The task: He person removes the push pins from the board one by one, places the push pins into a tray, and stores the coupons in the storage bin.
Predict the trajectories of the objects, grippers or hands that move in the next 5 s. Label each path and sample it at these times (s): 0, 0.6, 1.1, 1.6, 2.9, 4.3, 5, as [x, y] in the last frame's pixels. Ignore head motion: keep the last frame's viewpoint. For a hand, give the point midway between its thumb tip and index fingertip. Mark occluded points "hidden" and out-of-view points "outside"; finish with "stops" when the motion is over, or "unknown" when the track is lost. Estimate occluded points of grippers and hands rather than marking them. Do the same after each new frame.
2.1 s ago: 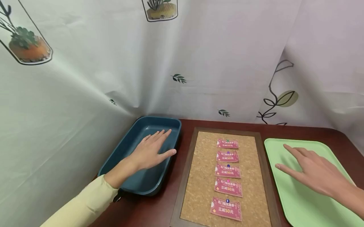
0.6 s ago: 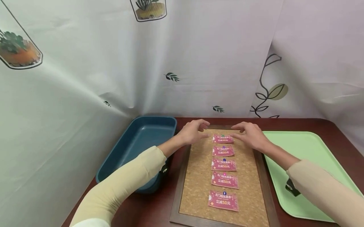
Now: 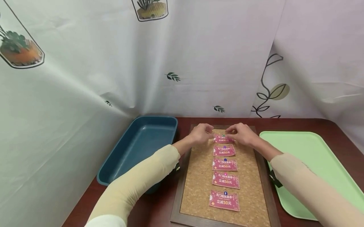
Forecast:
pink coupon: [224, 139] [224, 139] [223, 139] [223, 139] [223, 139] [201, 126] [172, 124]
green push pin: [224, 136] [224, 135] [224, 135] [223, 134] [227, 131] [252, 126] [274, 133]
left hand: [213, 133] [214, 136] [214, 137] [214, 136] [214, 134] [191, 121] [161, 120]
right hand: [224, 135] [223, 136] [223, 136] [223, 135] [226, 134] [252, 126] [275, 134]

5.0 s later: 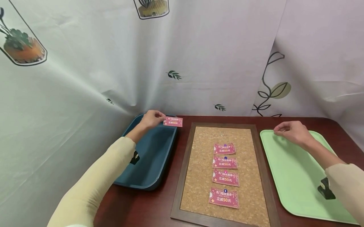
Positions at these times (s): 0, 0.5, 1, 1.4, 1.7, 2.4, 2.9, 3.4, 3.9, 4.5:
pink coupon: [173, 122] [163, 127] [159, 132] stops
green push pin: [275, 132] [281, 139] [282, 140] [283, 140] [284, 140] stops
left hand: [162, 118] [152, 124] [149, 128] [147, 129] [147, 129] [146, 123] [153, 103] [172, 104] [189, 112] [205, 129]
right hand: [276, 133] [283, 140] [285, 141] [286, 142] [286, 141] [291, 134] [281, 124] [258, 127] [238, 134] [227, 142]

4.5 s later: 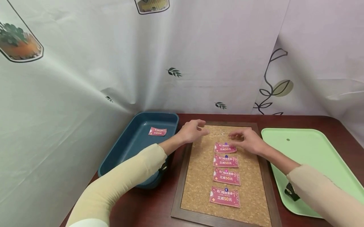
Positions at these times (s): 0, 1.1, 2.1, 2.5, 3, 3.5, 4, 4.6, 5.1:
pink coupon: [225, 148] [225, 148] [225, 149] [225, 149] [225, 149] [225, 147] [220, 133] [192, 117] [173, 116]
purple push pin: [226, 144] [226, 144] [226, 144] [227, 144] [226, 144] [228, 143] [232, 131] [250, 121] [270, 123]
left hand: [206, 128] [214, 146] [215, 146] [215, 146] [215, 145] [215, 144] [210, 129] [181, 114] [162, 114]
right hand: [227, 141] [224, 145] [225, 145] [225, 144] [225, 144] [226, 144] [230, 133] [250, 121] [270, 124]

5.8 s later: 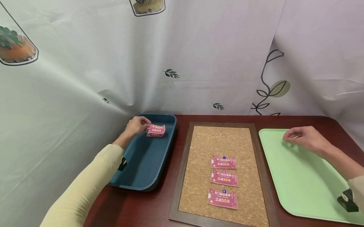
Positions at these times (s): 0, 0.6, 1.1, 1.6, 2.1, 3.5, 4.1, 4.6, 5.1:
purple push pin: [283, 139] [285, 144] [287, 145] stops
left hand: [146, 125] [146, 131] [144, 131] [144, 125] [146, 118] [181, 120] [199, 132] [209, 145] [213, 154]
right hand: [285, 141] [287, 146] [288, 146] [290, 145] [291, 142] [262, 133] [236, 145] [225, 154] [223, 158]

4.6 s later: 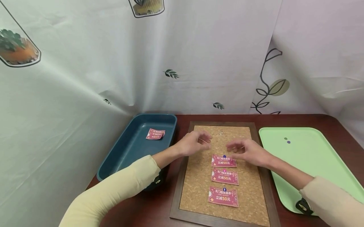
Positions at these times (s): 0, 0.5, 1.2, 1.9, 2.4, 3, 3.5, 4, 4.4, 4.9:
left hand: [209, 144] [214, 153] [213, 158] [213, 159] [213, 159] [213, 159] [213, 159] [213, 159] [213, 158] [213, 154]

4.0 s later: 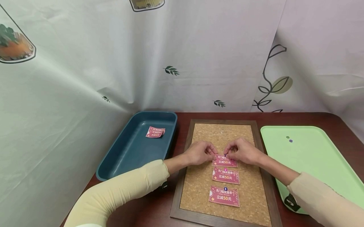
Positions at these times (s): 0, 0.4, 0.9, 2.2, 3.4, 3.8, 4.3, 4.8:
pink coupon: [225, 161] [225, 161] [223, 158] [167, 126] [152, 133] [152, 135] stops
dark blue push pin: [226, 154] [226, 155] [227, 152] [265, 140] [290, 144] [291, 145] stops
left hand: [214, 159] [214, 158] [214, 153] [156, 121] [142, 129] stops
right hand: [224, 157] [224, 157] [225, 155] [265, 142] [291, 145] [292, 145] stops

